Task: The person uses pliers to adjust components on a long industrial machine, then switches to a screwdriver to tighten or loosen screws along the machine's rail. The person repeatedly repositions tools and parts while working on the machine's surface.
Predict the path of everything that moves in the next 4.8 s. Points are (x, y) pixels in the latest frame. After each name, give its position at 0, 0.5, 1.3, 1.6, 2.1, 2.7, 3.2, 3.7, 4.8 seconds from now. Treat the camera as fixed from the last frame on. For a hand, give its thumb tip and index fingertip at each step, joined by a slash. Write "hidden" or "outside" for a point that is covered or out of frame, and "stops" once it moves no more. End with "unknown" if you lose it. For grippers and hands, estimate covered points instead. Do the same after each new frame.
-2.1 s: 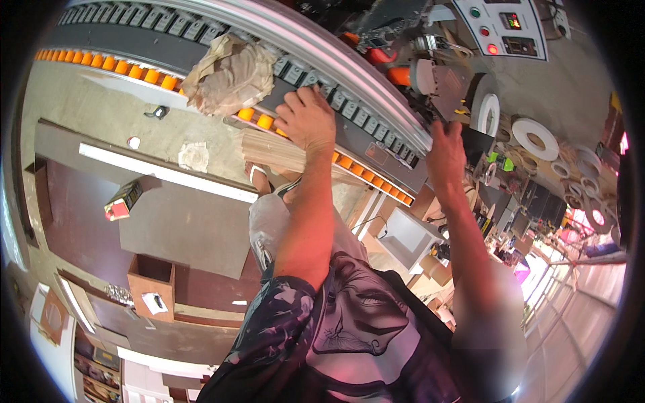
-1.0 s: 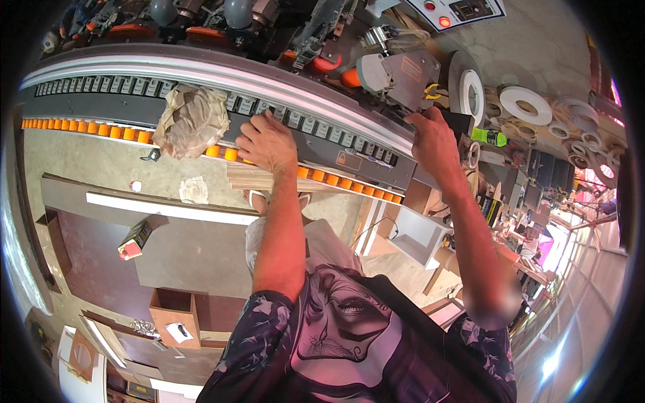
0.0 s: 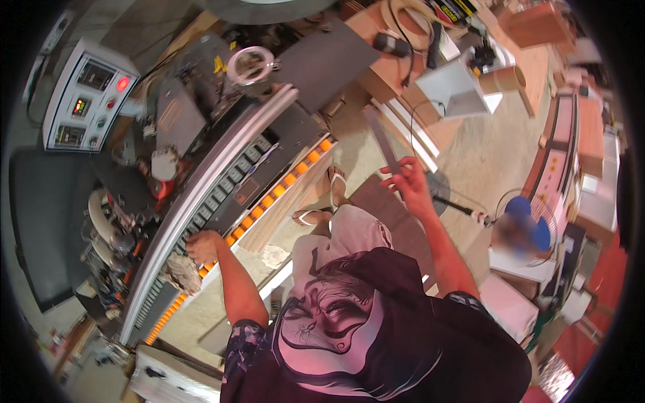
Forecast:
flat metal file: (384, 143) (325, 158) (295, 170) (346, 166) (356, 145) (323, 156) (302, 166) (318, 162) (265, 245)
left hand: (187, 237)/(190, 245) (187, 237)/(185, 245) (192, 236)/(190, 242) (194, 236)/(190, 240) (214, 218)/(211, 216) (256, 289)/(255, 290) (254, 269)/(251, 269) (254, 272)/(252, 272) (307, 294)/(306, 292)
right hand: (394, 175)/(398, 165) (324, 177)/(324, 166) (293, 179)/(293, 170) (347, 187)/(341, 179) (368, 160)/(357, 164) (330, 159)/(324, 158) (303, 160)/(295, 159) (319, 169)/(315, 169) (277, 237)/(264, 238)

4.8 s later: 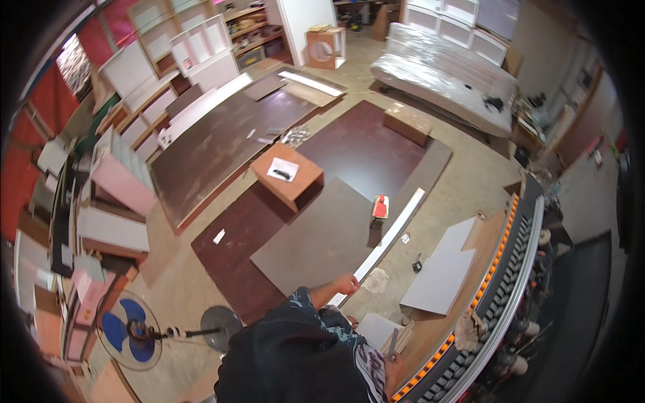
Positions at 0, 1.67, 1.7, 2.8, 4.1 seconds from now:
flat metal file: (393, 345) outside outside outside outside
left hand: (355, 289)/(356, 288) (453, 346)/(455, 327) stops
right hand: (382, 355)/(393, 349) outside outside outside outside

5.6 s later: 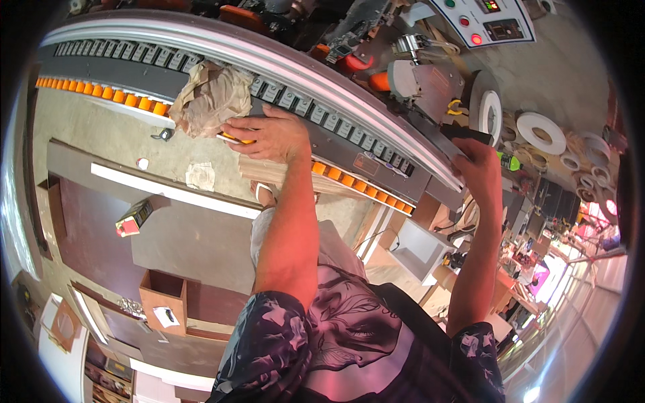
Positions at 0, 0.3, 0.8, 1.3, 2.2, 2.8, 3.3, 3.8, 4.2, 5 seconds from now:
flat metal file: (435, 136) (468, 164) (439, 147) (456, 151) (367, 203) (360, 178) (344, 195) (358, 194) (321, 187) (347, 182)
left hand: (265, 107)/(226, 124) (264, 104)/(225, 121) (262, 106)/(224, 121) (262, 103)/(223, 122) (256, 99)/(212, 95) (268, 105)/(228, 101) (275, 104)/(233, 96) (273, 100)/(230, 87) (273, 85)/(230, 73) (278, 93)/(236, 76)
right hand: (460, 158)/(456, 141) (477, 204)/(475, 190) (460, 182)/(462, 167) (474, 189)/(474, 175) (358, 215)/(355, 214) (352, 176)/(349, 171) (339, 210)/(334, 205) (354, 207)/(346, 197) (329, 193)/(320, 187) (346, 188)/(333, 180)

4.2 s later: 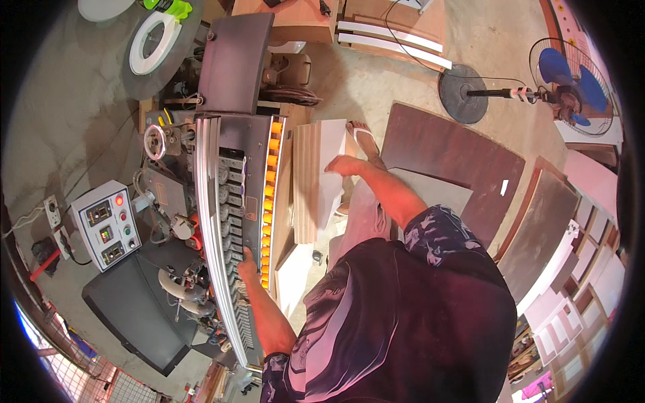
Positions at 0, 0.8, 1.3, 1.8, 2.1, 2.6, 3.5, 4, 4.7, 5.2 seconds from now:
flat metal file: (319, 170) (303, 152) (295, 117) (308, 126) (299, 116) (309, 121) (269, 246) (294, 309) (208, 267) (240, 293)
left hand: (243, 246)/(247, 264) (246, 243)/(247, 263) (241, 244)/(244, 263) (247, 244)/(248, 263) (248, 244)/(248, 263) (246, 246)/(246, 265) (256, 272)/(254, 266) (307, 332)/(309, 325) (376, 269)/(381, 265) (395, 251)/(402, 249)
right hand: (321, 164)/(321, 166) (307, 157)/(306, 166) (304, 130)/(302, 130) (314, 141)/(318, 137) (308, 136)/(309, 130) (316, 136)/(315, 130) (283, 221)/(285, 216) (282, 289)/(282, 285) (221, 264)/(222, 258) (245, 282)/(247, 278)

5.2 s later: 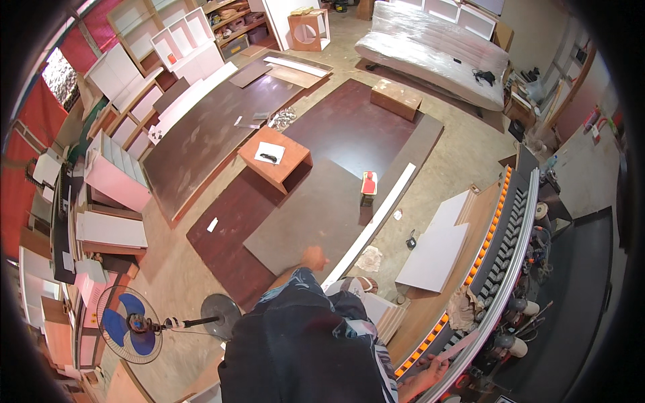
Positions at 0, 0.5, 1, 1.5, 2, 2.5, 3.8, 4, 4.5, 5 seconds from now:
flat metal file: (457, 348) (448, 338) (447, 339) (446, 341) (444, 342) (443, 335) (434, 333) (434, 333) (433, 330) (419, 342)
left hand: (328, 265)/(321, 264) (321, 264)/(319, 263) (325, 262)/(318, 267) (329, 258)/(320, 262) (329, 263)/(319, 260) (329, 268)/(319, 261) (329, 258)/(317, 256) (333, 259)/(321, 259) (325, 267)/(324, 265) (312, 258)/(313, 257)
right hand: (441, 359)/(440, 358) (431, 352)/(432, 351) (432, 353)/(433, 351) (433, 355)/(435, 353) (431, 352)/(436, 351) (428, 348)/(434, 347) (422, 347)/(427, 344) (422, 347)/(428, 345) (421, 347)/(426, 343) (410, 352)/(420, 344)

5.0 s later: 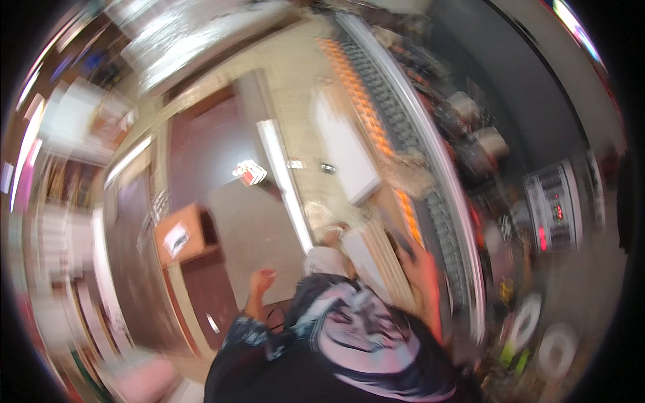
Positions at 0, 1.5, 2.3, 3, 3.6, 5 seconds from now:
flat metal file: (401, 242) (480, 277) (481, 273) (484, 278) (480, 265) (480, 269)
left hand: (271, 275)/(271, 273) (403, 191)/(378, 184) (407, 194)/(381, 186) (403, 187)/(376, 183) (403, 186)/(376, 182) (407, 191)/(380, 184)
right hand: (404, 256)/(403, 242) (484, 293)/(485, 283) (484, 292)/(483, 280) (483, 294)/(481, 283) (476, 280)/(477, 278) (482, 287)/(483, 275)

